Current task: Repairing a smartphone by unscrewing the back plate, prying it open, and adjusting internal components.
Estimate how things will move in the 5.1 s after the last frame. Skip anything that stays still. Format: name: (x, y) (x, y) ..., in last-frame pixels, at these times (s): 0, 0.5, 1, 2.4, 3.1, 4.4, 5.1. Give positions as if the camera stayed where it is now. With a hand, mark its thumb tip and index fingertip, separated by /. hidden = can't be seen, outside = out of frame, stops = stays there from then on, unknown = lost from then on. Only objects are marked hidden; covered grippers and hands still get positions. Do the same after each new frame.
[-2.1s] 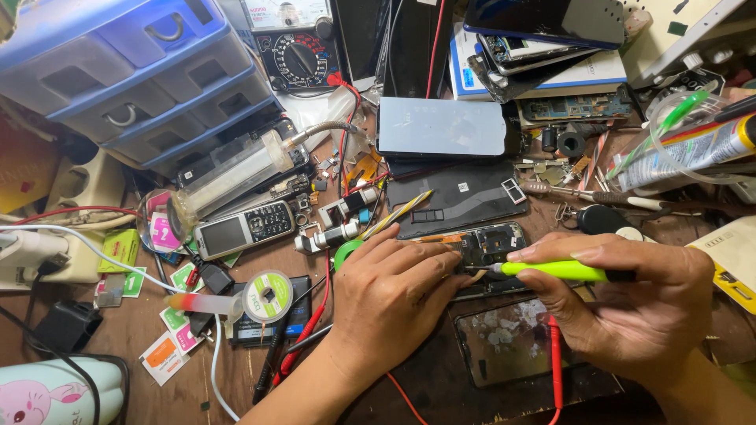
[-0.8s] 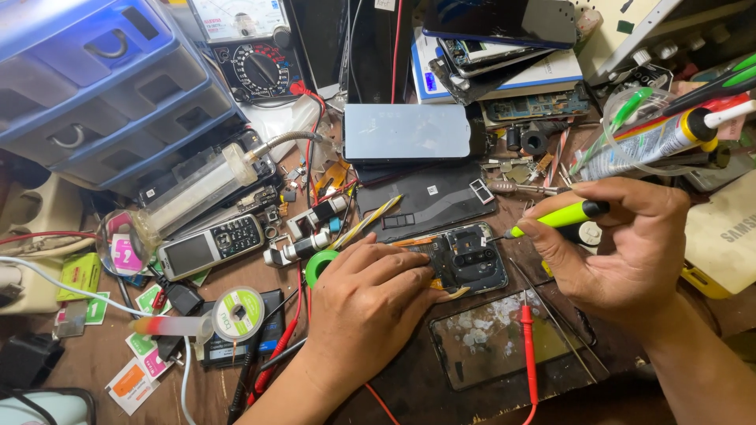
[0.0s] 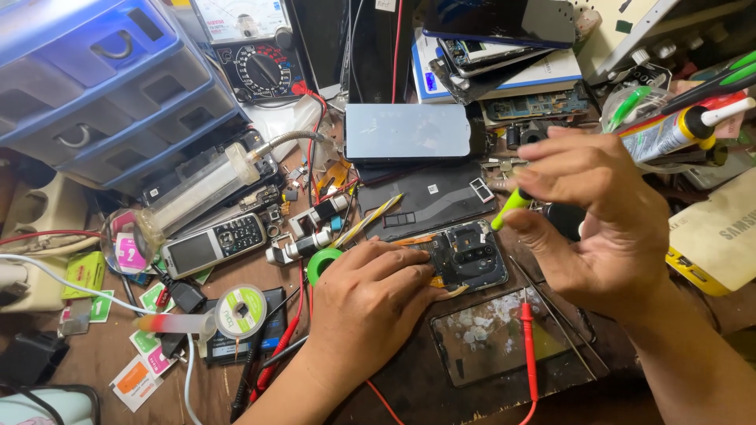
neon green screwdriver: (510, 207) (518, 204) (512, 210) (607, 180) (554, 245) hidden hidden
teal smartphone with open back: (451, 261) (452, 261) (451, 261) (447, 263) (451, 262) (410, 278) (410, 278)
left hand: (449, 280)/(431, 277) (447, 282)/(432, 277) (449, 282)/(432, 279) (447, 282)/(428, 279) (454, 282)/(430, 287) (358, 239)/(367, 251) (448, 301)/(413, 307)
right hand: (507, 213)/(529, 192) (499, 198)/(558, 189) (524, 212)/(544, 200) (599, 191)/(668, 143) (575, 276)/(569, 271) (406, 221)/(421, 214) (361, 189)/(365, 173)

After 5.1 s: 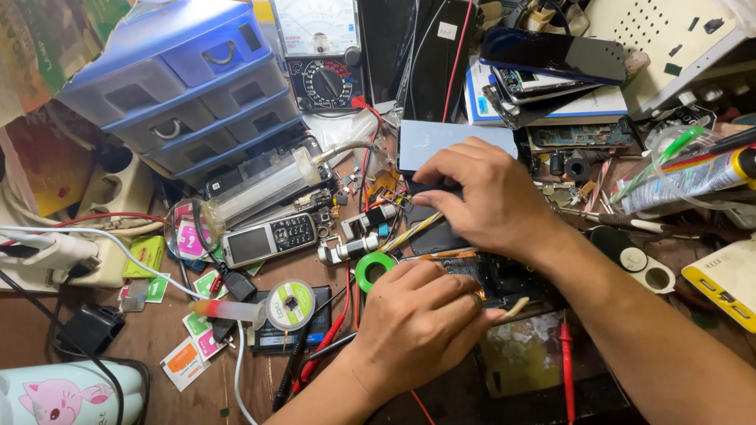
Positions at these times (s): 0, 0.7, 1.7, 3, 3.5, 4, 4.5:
teal smartphone with open back: (478, 280) (493, 275) (494, 271) (457, 246) (463, 246) (454, 246) (447, 252)
small SIM card tray: (529, 209) (529, 209) (529, 209) (526, 209) (522, 205) (510, 213) (510, 211)
left hand: (506, 308)/(468, 312) (498, 323)/(480, 257) (491, 301)/(475, 262) (444, 245)/(451, 216) (454, 257)/(452, 219) (442, 253)/(446, 236) (420, 254)/(390, 235)
right hand: (415, 199)/(421, 184) (519, 315)/(529, 244) (554, 278)/(511, 246) (536, 212)/(545, 202) (521, 215)/(536, 207) (506, 218)/(534, 201) (503, 223)/(515, 215)

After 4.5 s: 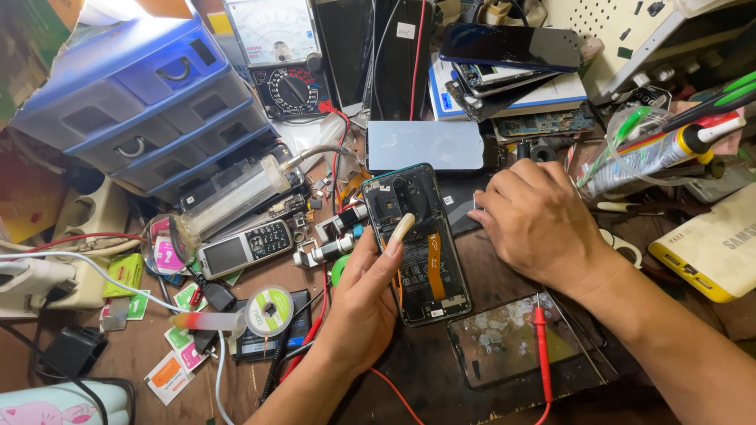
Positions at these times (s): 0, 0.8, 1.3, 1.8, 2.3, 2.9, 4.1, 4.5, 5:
teal smartphone with open back: (417, 244) (417, 282) (425, 297) (420, 286) (431, 292) (421, 304) (417, 308) (415, 310) (437, 277)
small SIM card tray: (478, 199) (487, 203) (459, 226) (492, 212) (505, 232) (458, 238) hidden hidden (473, 213)
left hand: (392, 248)/(367, 233) (415, 250)/(430, 257) (446, 295)/(463, 245) (440, 283)/(462, 260) (453, 288)/(464, 249) (447, 295)/(476, 281) (447, 298)/(479, 280) (447, 300)/(481, 277) (359, 217)/(465, 230)
right hand: (474, 212)/(484, 203) (488, 208)/(489, 201) (471, 238)/(463, 223) (514, 210)/(506, 209) (511, 235)/(533, 202) (467, 235)/(466, 234) (460, 250)/(456, 246) (454, 247)/(454, 248) (472, 225)/(475, 197)

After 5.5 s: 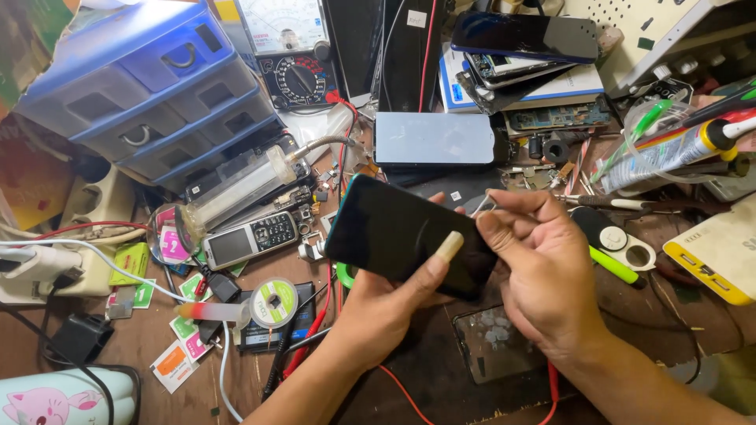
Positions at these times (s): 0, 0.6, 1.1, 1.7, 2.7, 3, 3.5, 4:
teal smartphone with open back: (411, 240) (415, 249) (421, 252) (420, 253) (425, 260) (427, 260) (414, 249) (408, 248)
small SIM card tray: (483, 207) (483, 223) (488, 230) (489, 238) (496, 254) (490, 245) (480, 229) (470, 221)
left hand: (447, 255)/(441, 198) (440, 258)/(453, 220) (445, 263)/(460, 226) (449, 261)/(460, 227) (453, 274)/(472, 237) (453, 275)/(474, 239) (435, 255)/(450, 215) (427, 252)/(444, 213)
right hand: (483, 221)/(498, 200) (491, 227)/(491, 218) (492, 236)/(499, 216) (494, 226)/(495, 232) (495, 243)/(494, 244) (500, 250)/(498, 251) (477, 265)/(477, 187) (473, 248)/(478, 215)

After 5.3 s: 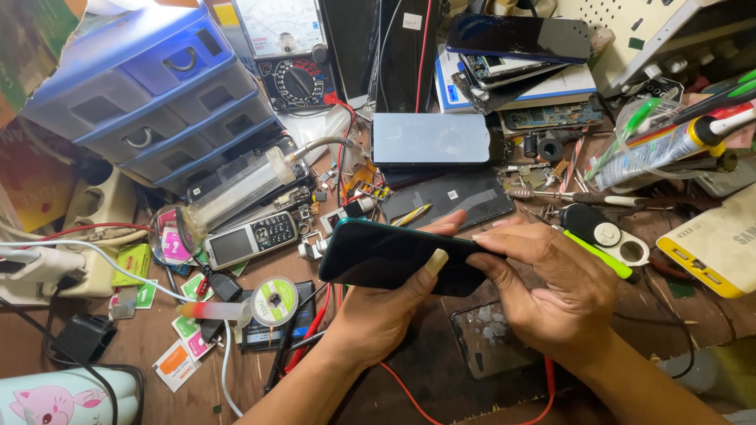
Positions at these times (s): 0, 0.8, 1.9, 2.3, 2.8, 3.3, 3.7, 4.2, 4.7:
teal smartphone with open back: (408, 257) (450, 235) (426, 245) (421, 244) (410, 257) (413, 245) (409, 242) (412, 242) (419, 247)
left hand: (440, 261)/(453, 227) (398, 229)/(408, 207) (417, 247)/(375, 186) (418, 248)/(371, 189) (444, 262)/(456, 227) (450, 265)/(455, 248) (448, 260)/(455, 245) (450, 262)/(455, 264) (461, 265)/(466, 254)
right hand: (476, 252)/(483, 242) (495, 261)/(504, 245) (491, 291)/(483, 270) (487, 275)/(476, 264) (471, 269)/(478, 253) (488, 240)/(486, 242) (487, 233)/(489, 236) (489, 241)/(481, 240) (493, 255)/(481, 243)

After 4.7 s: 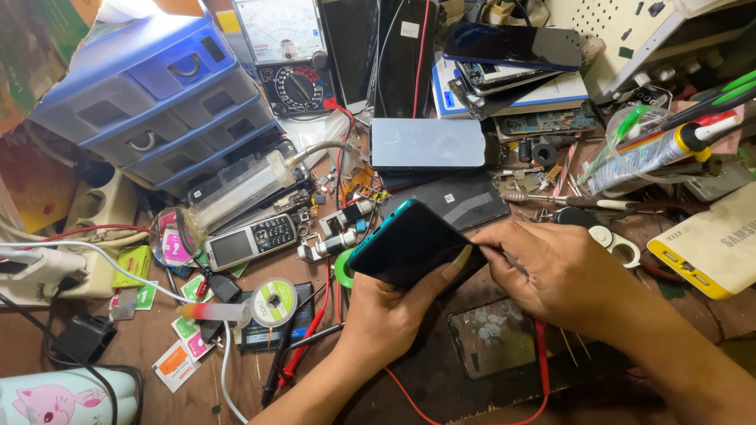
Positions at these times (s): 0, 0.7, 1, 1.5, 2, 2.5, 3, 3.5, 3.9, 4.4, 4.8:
teal smartphone with open back: (416, 248) (404, 242) (401, 245) (404, 247) (423, 268) (467, 286) (387, 220) (334, 215) (331, 205) (336, 205) (388, 207)
dark phone back cover: (454, 203) (454, 203) (454, 203) (454, 203) (454, 203) (454, 203) (454, 203) (439, 206) (447, 206) (464, 198) (496, 168)
left hand: (457, 265)/(461, 254) (440, 253)/(449, 238) (436, 255)/(439, 241) (437, 258)/(441, 255) (457, 284)/(454, 235) (404, 259)/(480, 242) (383, 238)/(356, 193) (324, 235)/(300, 213) (310, 211)/(304, 201) (315, 215)/(310, 196) (352, 223)/(364, 208)
right hand: (488, 256)/(476, 244) (471, 261)/(480, 225) (472, 255)/(473, 230) (473, 262)/(471, 240) (486, 262)/(482, 249) (533, 234)/(532, 230) (487, 231)/(477, 192) (452, 247)/(445, 205) (474, 220)/(449, 219) (511, 185)/(494, 188) (543, 170)/(533, 168)

